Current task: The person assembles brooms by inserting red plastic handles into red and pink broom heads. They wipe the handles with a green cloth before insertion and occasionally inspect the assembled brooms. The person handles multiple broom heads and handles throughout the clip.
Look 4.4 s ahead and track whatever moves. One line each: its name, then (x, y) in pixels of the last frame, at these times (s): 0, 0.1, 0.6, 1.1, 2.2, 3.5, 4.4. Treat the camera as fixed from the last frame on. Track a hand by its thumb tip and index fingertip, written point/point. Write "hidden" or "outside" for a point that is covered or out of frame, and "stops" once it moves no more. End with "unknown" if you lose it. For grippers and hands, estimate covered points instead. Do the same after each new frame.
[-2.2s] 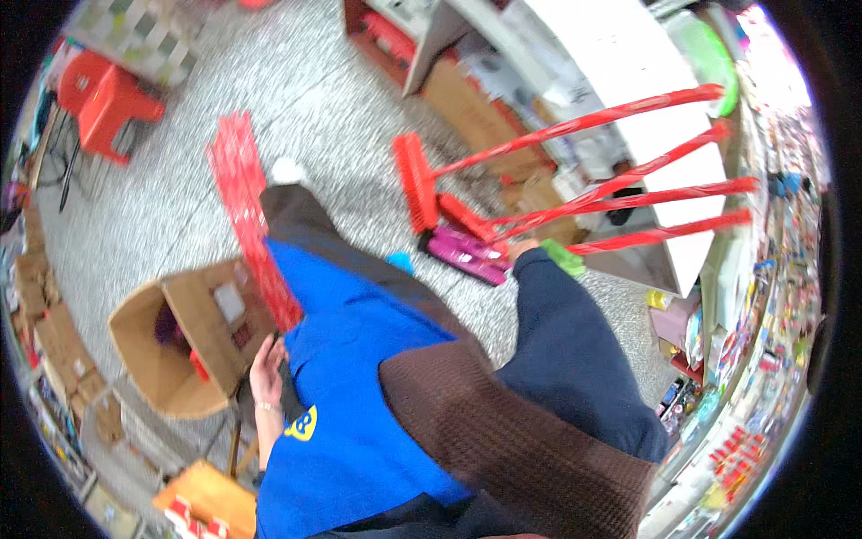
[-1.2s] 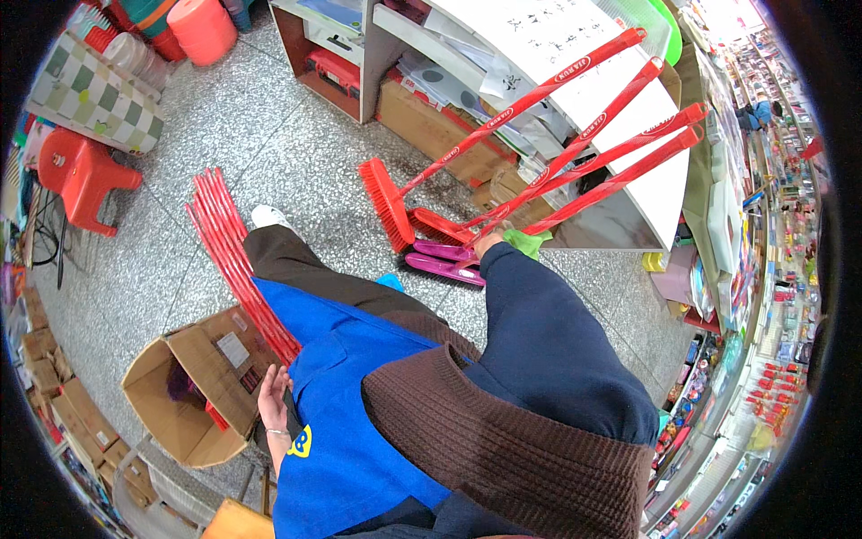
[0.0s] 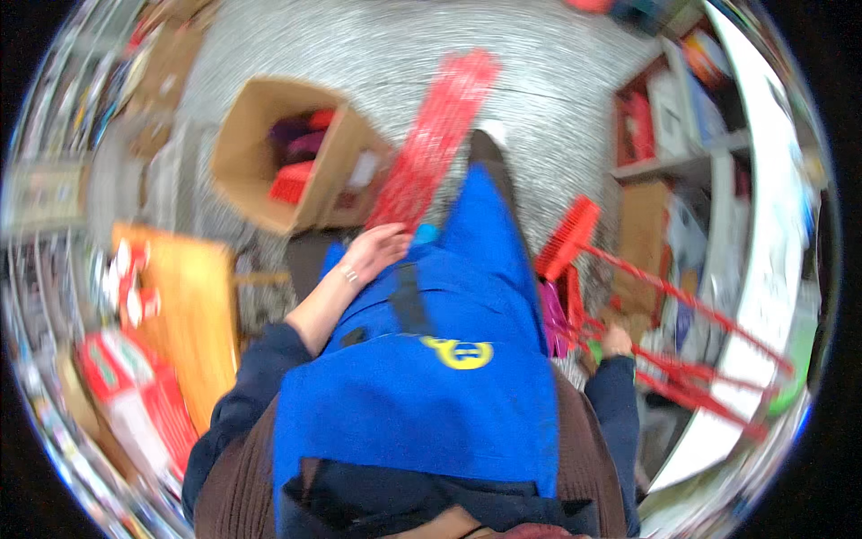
green and grey cloth: (594, 353) (598, 349) (538, 217) (457, 238) (437, 277) (500, 117) (758, 66)
red broom handle: hidden hidden hidden hidden (427, 171) (446, 53) (545, 158)
left hand: (393, 226)/(403, 227) (390, 233)/(400, 232) (375, 248)/(384, 245) (381, 244)/(389, 243) (417, 201)/(406, 193) (416, 161)/(410, 160) (424, 209)/(415, 204)
right hand: (606, 332)/(609, 332) (606, 327)/(609, 326) (555, 181)/(553, 178) (474, 207)/(461, 211) (431, 255)/(431, 258) (527, 114)/(509, 102) unknown

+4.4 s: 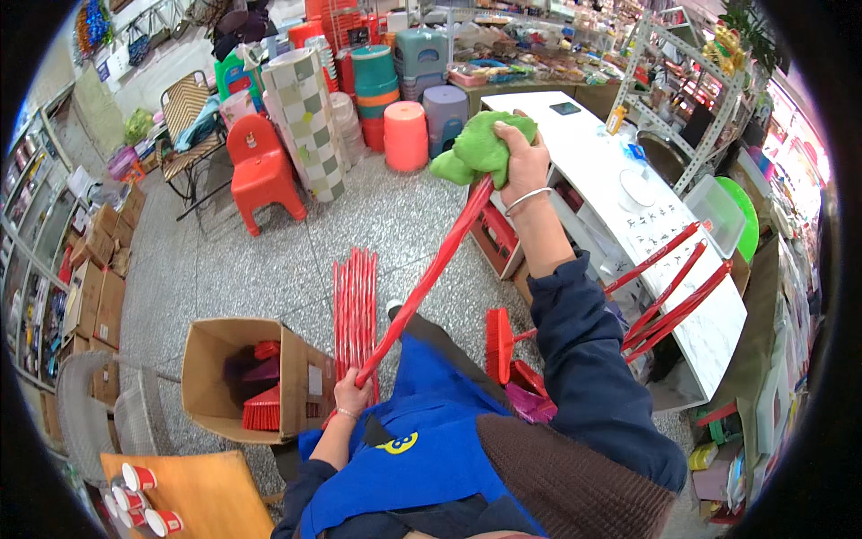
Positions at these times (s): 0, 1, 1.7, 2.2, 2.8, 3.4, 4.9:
green and grey cloth: (480, 148) (296, 332) (283, 367) (464, 288) (419, 379) (371, 399) (399, 389)
red broom handle: (422, 290) (300, 255) (259, 336) (229, 335) (319, 350) (282, 372) (310, 393)
left hand: (372, 375)/(363, 374) (324, 320)/(320, 305) (156, 271)/(173, 304) (103, 295)/(116, 321) (272, 321)/(278, 335) (203, 356)/(204, 343) (199, 429)/(173, 401)
right hand: (493, 131)/(505, 117) (299, 339)/(298, 285) (287, 355)/(272, 316) (470, 280)/(460, 264) (431, 378)/(428, 364) (379, 399)/(369, 386) (413, 385)/(397, 378)

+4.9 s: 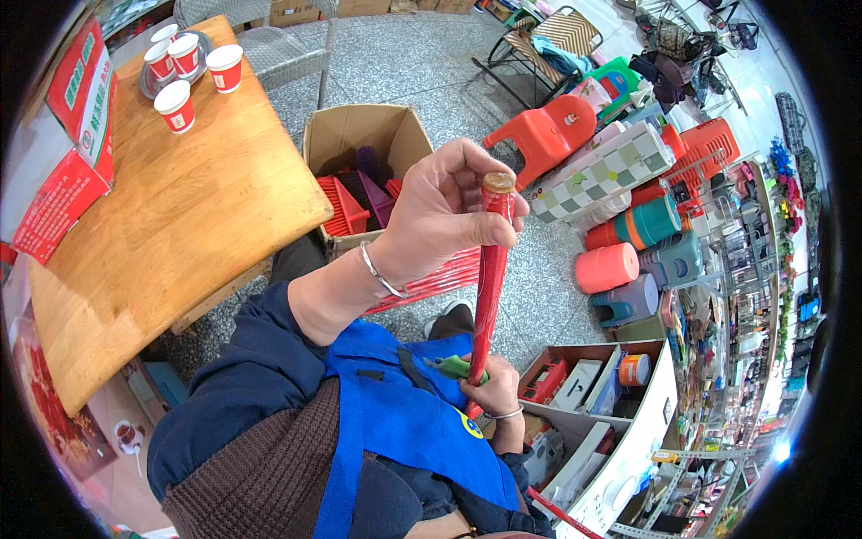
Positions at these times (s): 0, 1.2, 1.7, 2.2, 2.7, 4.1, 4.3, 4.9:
green and grey cloth: (458, 368) (454, 371) (454, 372) (454, 374) (454, 373) (434, 360) (433, 355) (431, 349)
red broom handle: (486, 310) (478, 325) (477, 326) (478, 340) (470, 338) (452, 324) (445, 321) (439, 325)
red broom head: (342, 206) (342, 206) (342, 206) (342, 206) (342, 206) (339, 209) (326, 218) (314, 221)
left hand: (514, 237)/(502, 176) (485, 250)/(490, 207) (496, 258)/(460, 185) (495, 296)/(465, 229) (483, 266)/(448, 209) (370, 209)/(365, 207) (348, 221)/(350, 216) (344, 225)/(340, 227)
right hand: (465, 380)/(471, 364) (461, 382)/(465, 366) (461, 383)/(466, 368) (462, 385)/(466, 371) (460, 383)/(464, 367) (444, 358)/(446, 349) (443, 358)/(446, 349) (437, 352)/(439, 343)

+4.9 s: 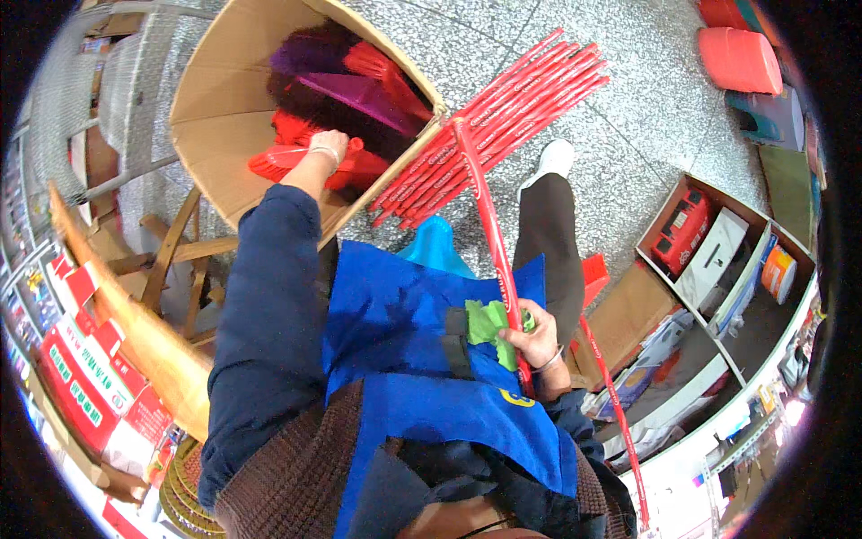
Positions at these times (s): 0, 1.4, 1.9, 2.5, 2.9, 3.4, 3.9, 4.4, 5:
green and grey cloth: (492, 327) (529, 369) (482, 375) (466, 388) (491, 368) (474, 426) (468, 419) (470, 430) (476, 461)
red broom handle: (504, 276) (519, 394) (501, 409) (303, 318) (498, 346) (478, 397) (463, 389) (442, 505) (434, 489)
red broom head: (307, 159) (515, 348) (462, 375) (452, 382) (370, 391) (22, 336) hidden hidden hidden
left hand: (338, 145)/(339, 146) (449, 386)/(403, 351) (405, 417)/(378, 405) (382, 449)/(392, 415) (329, 464)/(336, 427) (71, 422)/(45, 360) (84, 470)/(55, 409) unknown
right hand: (499, 333)/(506, 308) (502, 379)/(515, 350) (462, 390)/(481, 368) (451, 395)/(458, 376) (494, 378)/(505, 356) (478, 434)/(483, 422) (471, 428)/(480, 413) (476, 439)/(486, 425) (452, 445)/(469, 465)

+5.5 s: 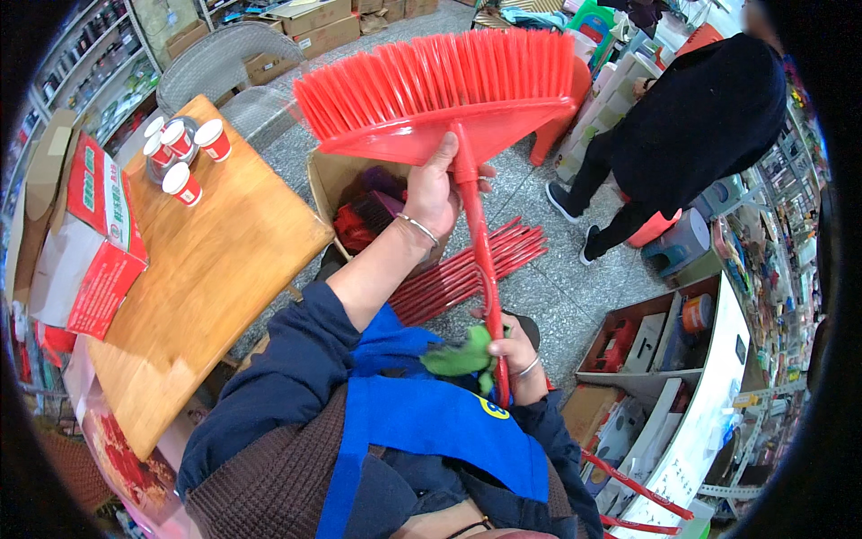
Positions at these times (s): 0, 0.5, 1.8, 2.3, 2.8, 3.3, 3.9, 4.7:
green and grey cloth: (461, 356) (473, 310) (477, 306) (466, 344) (568, 277) (531, 197) (569, 240) (484, 245)
red broom handle: (492, 303) (488, 295) (493, 301) (503, 331) (503, 341) (511, 354) (505, 348) hidden
red broom head: (438, 101) (425, 123) (430, 153) (454, 153) (455, 148) (469, 157) (463, 163) (451, 179)
left hand: (446, 132)/(466, 141) (465, 159)/(476, 166) (474, 188)/(488, 197) (488, 203)/(507, 210) (473, 197)/(492, 202) (482, 225)/(495, 203) (481, 229)/(496, 232) (507, 251)/(511, 237)
right hand: (491, 350)/(468, 315) (478, 313)/(499, 286) (486, 302)/(500, 284) (478, 328)/(480, 309) (590, 263)/(593, 254) (518, 242)/(518, 214) (591, 243)/(588, 226) (476, 252)/(487, 244)

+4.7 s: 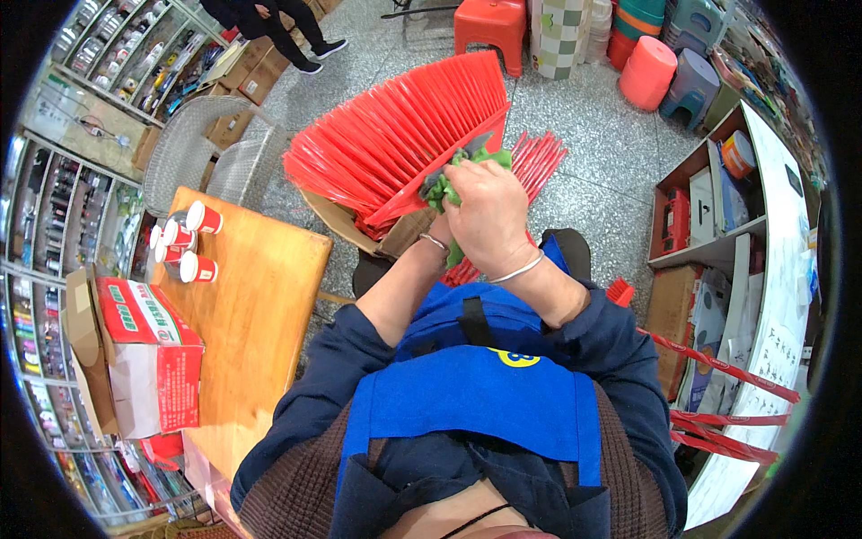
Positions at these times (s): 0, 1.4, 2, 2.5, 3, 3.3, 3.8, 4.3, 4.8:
green and grey cloth: (451, 186) (493, 282) (416, 166) (518, 131) (548, 151) (445, 192) (483, 238) (551, 294) (549, 284)
red broom handle: hidden (491, 265) (522, 294) (523, 306) (532, 288) (540, 297) (554, 311) (521, 263) (533, 258)
red broom head: (400, 139) (337, 159) (366, 147) (381, 160) (375, 151) (382, 143) (372, 142) (310, 117) (305, 84)
left hand: (492, 178)/(491, 161) (415, 170)/(426, 151) (447, 207)/(458, 186) (462, 211)/(453, 233) (464, 177)/(462, 191) (470, 173)/(488, 186) (435, 147)/(462, 140) (347, 121)/(383, 113) (324, 104)/(363, 93)
right hand: (447, 197)/(453, 184) (486, 273)/(492, 252) (438, 215)/(421, 195) (524, 125)/(515, 107) (563, 114)/(534, 108) (441, 188)/(440, 167) (503, 217)/(501, 206) (537, 298)/(551, 275) (534, 280)/(545, 269)

